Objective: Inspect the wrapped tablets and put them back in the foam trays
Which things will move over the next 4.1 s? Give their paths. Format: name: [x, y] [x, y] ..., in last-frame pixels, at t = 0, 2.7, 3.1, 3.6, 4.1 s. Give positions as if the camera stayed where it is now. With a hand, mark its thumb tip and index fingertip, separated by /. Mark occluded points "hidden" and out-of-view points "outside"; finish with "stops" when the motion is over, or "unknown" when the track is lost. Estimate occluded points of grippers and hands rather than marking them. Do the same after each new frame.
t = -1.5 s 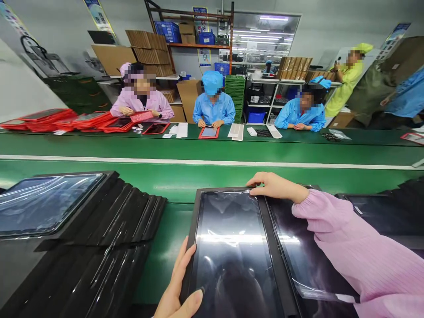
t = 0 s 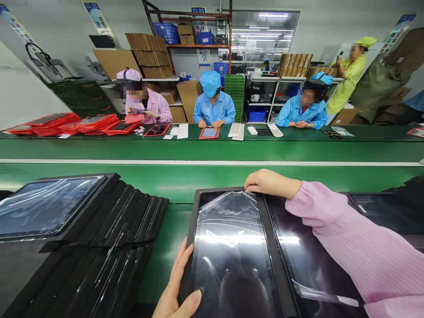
left hand: [194, 283]/[192, 248] [206, 207]/[195, 185] [207, 200]/[204, 188] [207, 198]/[204, 188] [217, 201]/[205, 185]
right hand: [247, 189]/[246, 194] [266, 301]/[247, 290] [245, 175]/[243, 185] [240, 192]/[241, 198] [348, 317]/[323, 310]

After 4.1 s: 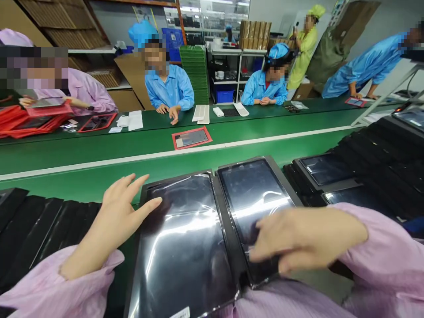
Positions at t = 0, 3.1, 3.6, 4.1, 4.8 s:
film-wrapped black tablet with barcode label: [182, 243] [185, 261] [152, 214] [113, 212] [204, 188]
film-wrapped black tablet: [260, 208] [271, 198] [191, 225] [184, 229] [207, 224]
left hand: [162, 194]/[150, 179] [212, 250]/[212, 228] [165, 261]/[161, 224] [122, 248]/[128, 213] unknown
right hand: [271, 266]/[257, 266] [276, 173]/[267, 167] unknown

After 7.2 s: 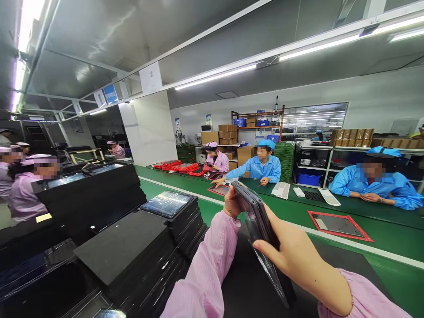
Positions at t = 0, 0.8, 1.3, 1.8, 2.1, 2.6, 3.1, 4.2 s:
film-wrapped black tablet with barcode label: [267, 231] [280, 272] [325, 283] [309, 265] [310, 264] [308, 264] [318, 269] [324, 308]
film-wrapped black tablet: [260, 243] [261, 255] [313, 283] [295, 261] [293, 260] [291, 260] [295, 264] [311, 307]
right hand: [258, 232]/[253, 204] [296, 224]/[294, 220] [301, 201]/[292, 207] [294, 210]/[289, 212] [297, 214]/[291, 213] [296, 213]/[291, 211] [303, 221]/[296, 212] [315, 268]/[310, 238]

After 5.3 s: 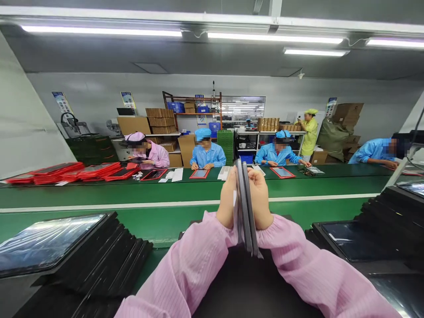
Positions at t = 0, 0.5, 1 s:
film-wrapped black tablet with barcode label: [250, 208] [244, 185] [248, 185]
film-wrapped black tablet: [243, 208] [236, 185] [239, 185]
left hand: [239, 169]/[244, 171] [234, 163]/[237, 170] [235, 173]/[231, 165]
right hand: [242, 174]/[246, 180] [237, 170]/[240, 170] [241, 177]/[239, 174]

